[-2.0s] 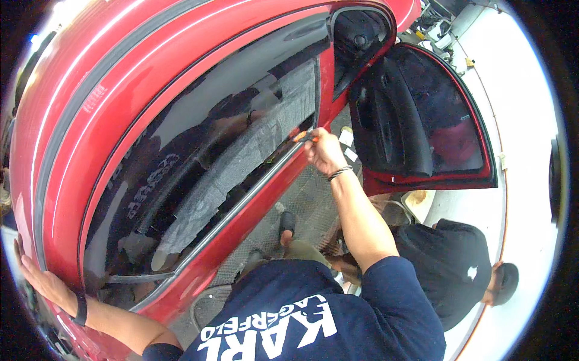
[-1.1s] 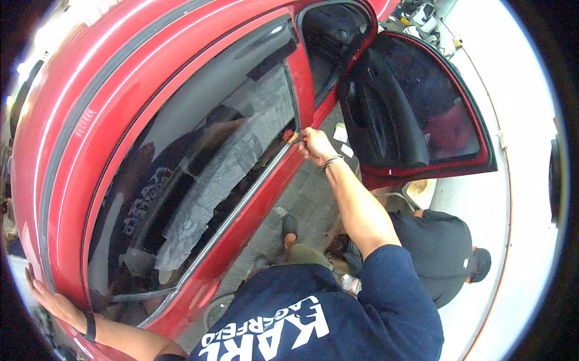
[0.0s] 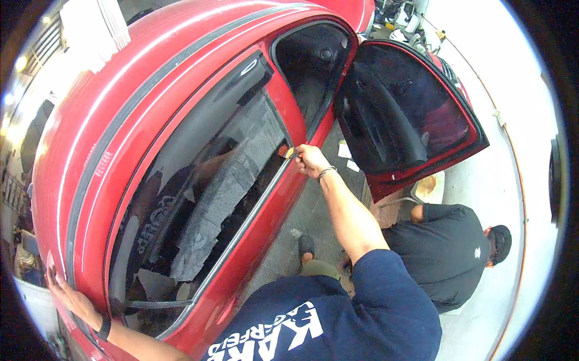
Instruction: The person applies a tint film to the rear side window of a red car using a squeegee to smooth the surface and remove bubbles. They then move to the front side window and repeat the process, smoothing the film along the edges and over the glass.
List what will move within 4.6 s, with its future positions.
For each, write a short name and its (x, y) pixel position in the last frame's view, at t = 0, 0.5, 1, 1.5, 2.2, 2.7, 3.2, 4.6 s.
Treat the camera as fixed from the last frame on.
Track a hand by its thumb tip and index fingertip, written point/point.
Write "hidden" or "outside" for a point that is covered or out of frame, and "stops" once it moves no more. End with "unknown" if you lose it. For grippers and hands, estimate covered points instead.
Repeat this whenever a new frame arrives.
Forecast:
orange and grey razor scraper: (293, 153) (275, 155) (287, 145) (268, 163) (268, 151) (272, 132) (263, 132) (253, 109)
right hand: (298, 150)/(291, 155) (272, 166)/(278, 151) (285, 158)/(289, 143) (269, 178)/(271, 159) (269, 167)/(273, 147) (271, 147)/(277, 129) (263, 150)/(268, 129) (252, 116)/(260, 100)

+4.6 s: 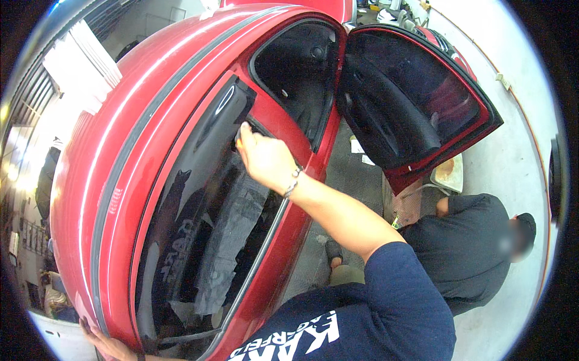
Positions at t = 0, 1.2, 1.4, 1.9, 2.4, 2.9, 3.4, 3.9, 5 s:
orange and grey razor scraper: (241, 138) (295, 202) (296, 205) (305, 176) (295, 162) (267, 207) (253, 230) (269, 183) (272, 174)
right hand: (241, 146)/(247, 126) (306, 207)/(296, 205) (311, 202)/(296, 207) (307, 181)/(307, 177) (297, 166)/(298, 163) (270, 211)/(274, 203) (255, 236)/(261, 226) (269, 189)/(276, 181) (272, 179)/(278, 173)

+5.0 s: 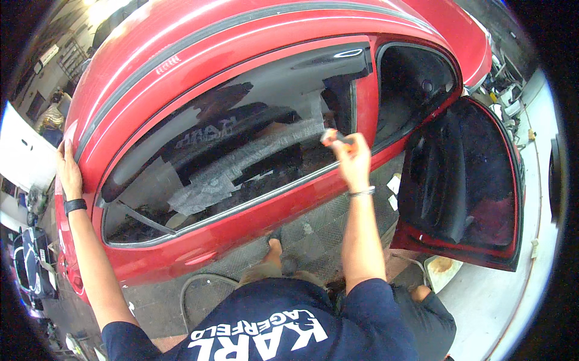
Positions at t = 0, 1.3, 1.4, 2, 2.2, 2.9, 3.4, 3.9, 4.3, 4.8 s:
orange and grey razor scraper: (337, 138) (300, 145) (349, 127) (334, 121) (295, 137) (247, 148) (333, 130) (339, 144) (242, 193) (227, 203)
right hand: (333, 142)/(342, 142) (297, 149)/(310, 151) (343, 128)/(352, 131) (330, 124)/(341, 123) (293, 141)/(307, 139) (249, 153)/(266, 148) (331, 132)/(340, 134) (335, 145)/(342, 146) (246, 196)/(257, 198) (234, 203)/(245, 200)

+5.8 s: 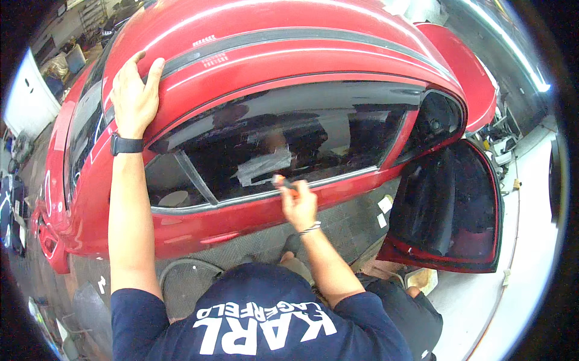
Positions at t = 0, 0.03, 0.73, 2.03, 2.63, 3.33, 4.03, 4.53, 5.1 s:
orange and grey razor scraper: (285, 184) (259, 190) (233, 190) (298, 174) (307, 171) (335, 162) (301, 160) (327, 154) (318, 146)
left hand: (156, 61)/(138, 52) (157, 61)/(138, 52) (149, 60)/(130, 51) (148, 61)/(128, 48) (153, 60)/(132, 47) (166, 55)/(141, 40) (161, 60)/(139, 46) stops
right hand: (274, 190)/(283, 190) (260, 194)/(268, 193) (240, 194)/(250, 193) (295, 177)/(306, 176) (305, 175)/(314, 174) (332, 162)/(340, 165) (298, 164)/(309, 167) (324, 155)/(333, 158) (308, 149)/(319, 153)

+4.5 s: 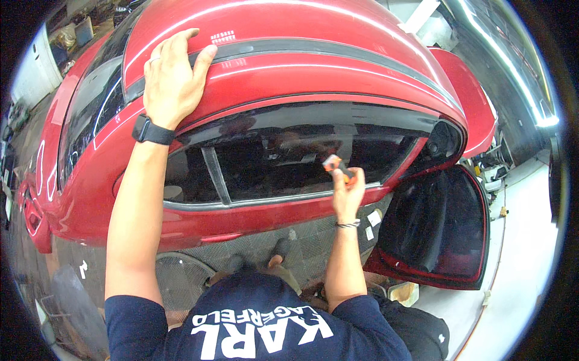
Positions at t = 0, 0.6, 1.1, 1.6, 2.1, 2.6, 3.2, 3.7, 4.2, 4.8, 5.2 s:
orange and grey razor scraper: (339, 169) (334, 161) (341, 158) (328, 150) (344, 148) (347, 148) (369, 148) (365, 151) (325, 145) (342, 141) (368, 139)
left hand: (212, 49)/(193, 31) (212, 49)/(193, 30) (210, 49)/(193, 31) (207, 50)/(192, 32) (184, 49)/(168, 32) unknown
right hand: (336, 169)/(343, 174) (325, 163)/(334, 167) (333, 158)/(340, 163) (323, 150)/(329, 153) (344, 149)/(345, 154) (342, 146)/(343, 151) (363, 148)/(367, 152) (358, 149)/(362, 155) (325, 149)/(332, 153) (343, 144)/(348, 146) (371, 142)/(374, 143)

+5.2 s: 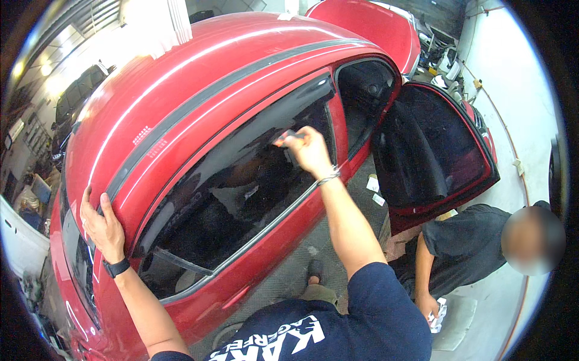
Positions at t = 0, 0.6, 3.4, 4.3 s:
orange and grey razor scraper: (287, 138) (329, 115) (307, 212) (324, 124)
left hand: (101, 196)/(86, 189) (101, 193)/(86, 186) (81, 199)/(68, 192) (69, 211)/(67, 204)
right hand: (291, 138)/(297, 137) (323, 117)/(328, 118) (311, 212)/(306, 210) (325, 133)/(327, 122)

